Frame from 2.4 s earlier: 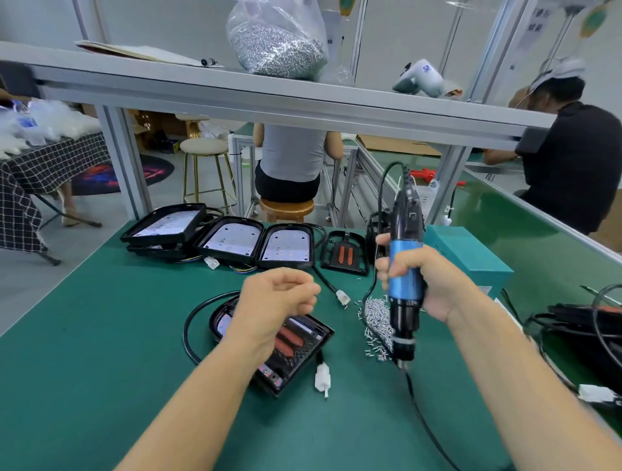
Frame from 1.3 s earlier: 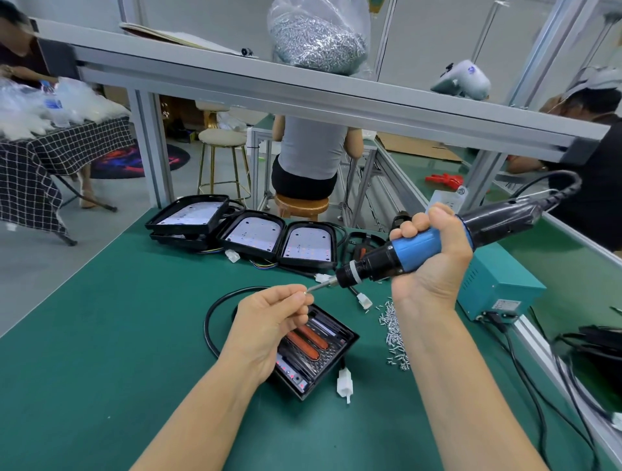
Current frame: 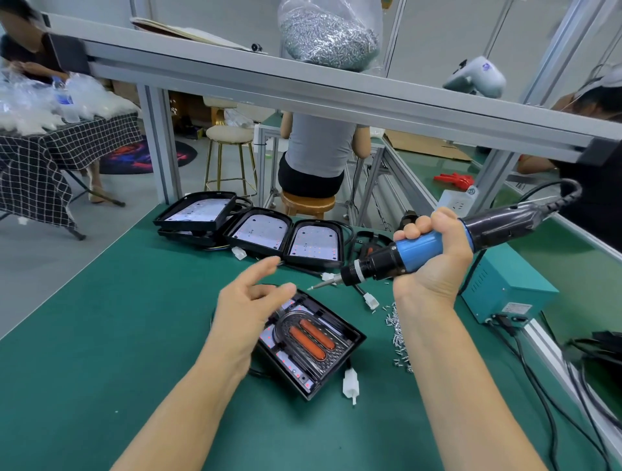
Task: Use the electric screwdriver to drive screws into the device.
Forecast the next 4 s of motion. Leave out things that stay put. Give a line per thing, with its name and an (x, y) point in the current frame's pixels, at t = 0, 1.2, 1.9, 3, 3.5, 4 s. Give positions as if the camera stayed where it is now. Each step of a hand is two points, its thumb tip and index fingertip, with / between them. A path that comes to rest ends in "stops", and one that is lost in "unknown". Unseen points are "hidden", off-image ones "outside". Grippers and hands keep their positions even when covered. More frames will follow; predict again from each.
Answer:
blue and black electric screwdriver: (430, 248) (369, 249) (355, 249) (338, 248) (385, 236) (451, 253)
black lamp device with orange strips: (301, 340) (304, 339) (305, 341) (300, 375) (311, 353) (310, 343)
small silver screw: (311, 288) (292, 305) (287, 307) hidden hidden hidden
left hand: (290, 288)/(281, 262) (265, 314)/(268, 307) (264, 320)/(268, 311) (273, 325)/(275, 311) (266, 326)/(272, 300) (253, 326)/(254, 299)
right hand: (423, 217)/(434, 216) (356, 225)/(370, 216) (341, 229)/(352, 213) (317, 232)/(323, 233) (374, 199)/(385, 209) (443, 223)/(448, 212)

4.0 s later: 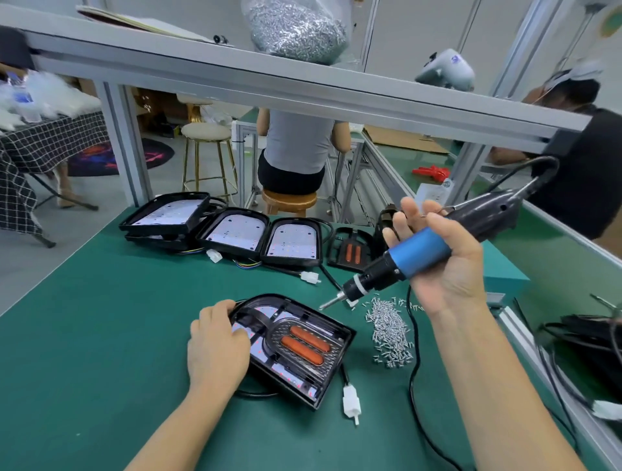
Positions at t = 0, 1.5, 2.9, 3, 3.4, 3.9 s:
blue and black electric screwdriver: (428, 249) (541, 292) (431, 254) (432, 254) (432, 257) (447, 253)
small silver screw: hidden hidden (298, 295) (298, 296) (305, 306) (314, 286)
left hand: (232, 331)/(232, 303) (372, 311)/(373, 306) (291, 300)/(300, 291) (294, 298)/(304, 287) (302, 290)/(297, 274) (312, 291)/(300, 284)
right hand: (420, 219)/(424, 207) (532, 250)/(556, 254) (427, 213)/(443, 214) (432, 214)/(444, 214) (432, 218)/(433, 212) (445, 212)/(464, 217)

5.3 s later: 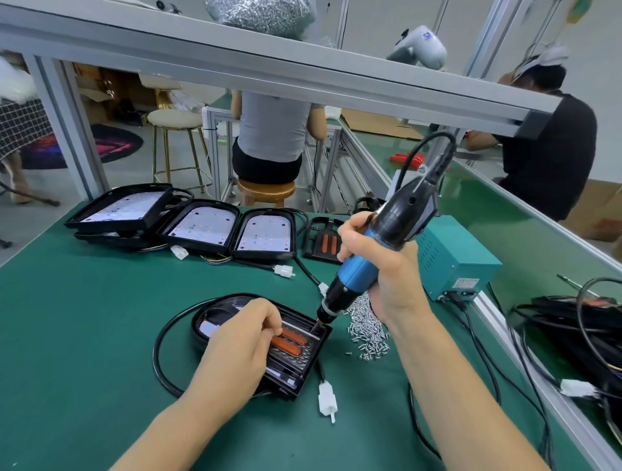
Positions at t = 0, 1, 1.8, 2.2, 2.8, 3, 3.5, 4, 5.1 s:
blue and black electric screwdriver: (367, 262) (472, 281) (483, 271) (409, 249) (367, 247) (357, 244) (297, 270) (266, 281) (395, 273)
black lamp device with orange strips: (270, 344) (266, 342) (266, 342) (266, 342) (266, 342) (266, 342) (262, 345) (256, 355) (256, 347)
small silver screw: hidden hidden hidden (260, 314) (233, 315) (231, 313) (210, 344) (189, 362) hidden
left hand: (266, 330)/(279, 333) (342, 327)/(348, 333) (326, 323)/(328, 316) (254, 324)/(264, 318) (230, 319)/(238, 316) (233, 320)/(242, 318) (201, 324)/(209, 332) (202, 324)/(212, 330) (201, 312)/(207, 320)
right hand: (339, 241)/(349, 231) (447, 244)/(466, 247) (485, 231)/(492, 227) (419, 202)/(418, 206) (368, 203)/(375, 207) (357, 203)/(365, 205) (281, 236)/(290, 231) (244, 249)/(254, 245) (386, 233)/(406, 233)

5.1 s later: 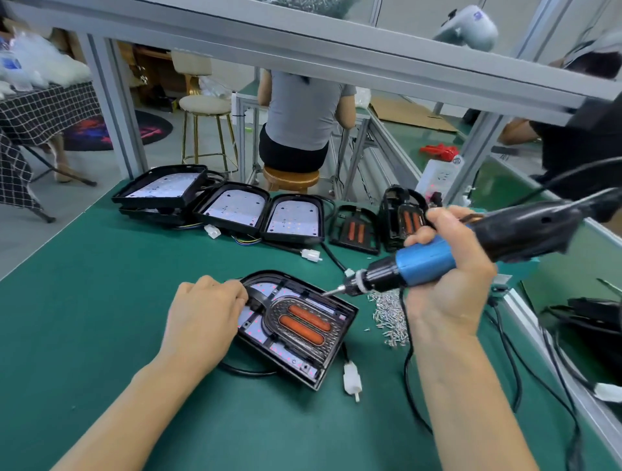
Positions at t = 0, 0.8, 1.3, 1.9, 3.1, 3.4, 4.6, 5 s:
blue and black electric screwdriver: (435, 259) (523, 297) (528, 302) (556, 286) (423, 303) (442, 303) (516, 328) (547, 327)
black lamp device with orange strips: (290, 323) (317, 317) (317, 317) (317, 317) (297, 321) (288, 320) (296, 316) (296, 316)
left hand: (236, 288)/(241, 296) (360, 297)/(370, 305) (362, 312)/(371, 316) (375, 301)/(376, 301) (303, 305)/(314, 312) (341, 288)/(348, 292) (250, 284)/(223, 265) (227, 286)/(189, 276)
right hand: (429, 218)/(451, 219) (498, 252)/(523, 259) (497, 257)/(526, 264) (549, 244)/(563, 246) (412, 260)/(430, 258) (416, 260)/(435, 263) (465, 289)/(487, 308) (495, 283)/(512, 306)

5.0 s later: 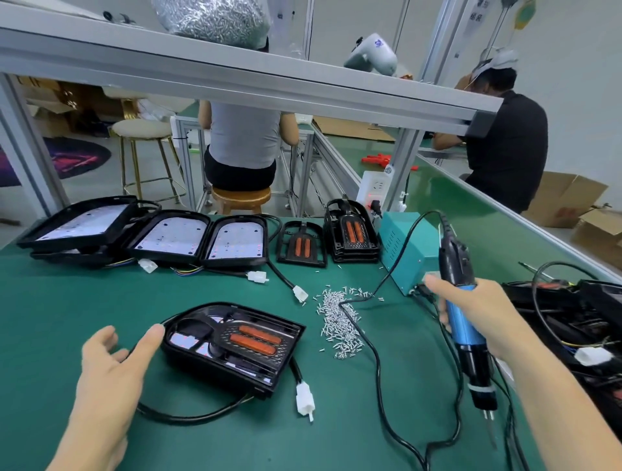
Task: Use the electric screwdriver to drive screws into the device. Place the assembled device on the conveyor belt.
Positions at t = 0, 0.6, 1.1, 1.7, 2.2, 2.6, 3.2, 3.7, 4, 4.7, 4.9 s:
blue and black electric screwdriver: (465, 317) (432, 336) (423, 327) (427, 339) stops
black lamp device with orange strips: (235, 344) (235, 344) (235, 344) (229, 359) (230, 356) (234, 351) (253, 344) (269, 309) (295, 274) (285, 291) (289, 296)
left hand: (156, 325)/(114, 319) (199, 331)/(130, 319) (200, 335)/(135, 318) (184, 357)/(115, 343) (183, 359)/(140, 328) (221, 355)/(168, 328) (220, 358)/(212, 294) (245, 336)/(230, 274) (278, 404)/(283, 344) (220, 289)/(265, 291) (264, 303)/(268, 275)
right hand: (421, 281)/(439, 300) (395, 313)/(430, 330) (390, 316)/(430, 310) (252, 332)/(274, 315) (254, 338)/(262, 334) (260, 333)/(264, 338) (265, 366)/(259, 348) (291, 310)/(276, 306) (318, 280)/(306, 271) (310, 293)/(298, 279) (313, 297)/(302, 279)

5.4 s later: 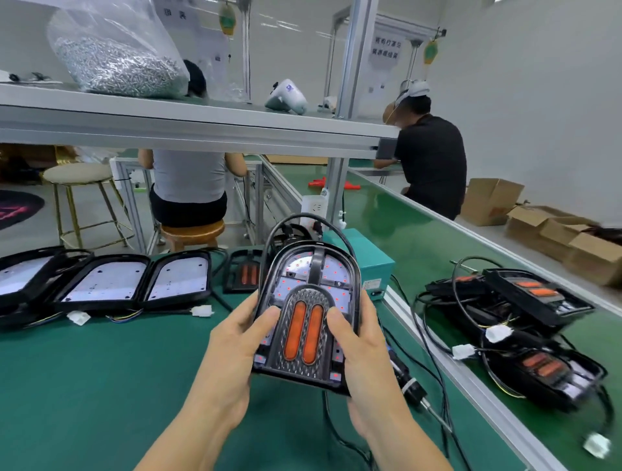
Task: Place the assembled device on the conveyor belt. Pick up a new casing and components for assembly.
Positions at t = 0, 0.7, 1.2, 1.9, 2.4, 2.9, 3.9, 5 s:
black lamp device with orange strips: (307, 316) (485, 373) outside outside outside outside hidden hidden
black casing with white panel: (179, 279) (179, 279) (179, 279) (179, 279) (179, 279) (179, 279) (179, 279) (196, 278)
left hand: (282, 310)/(288, 287) (452, 352)/(463, 334) (609, 430)/(611, 399) outside outside outside/(484, 440) (185, 462)/(194, 422) (161, 426)/(172, 370)
right hand: (325, 307)/(340, 275) (510, 377)/(536, 352) outside outside outside outside (211, 392)/(221, 428) (219, 287)/(219, 288)

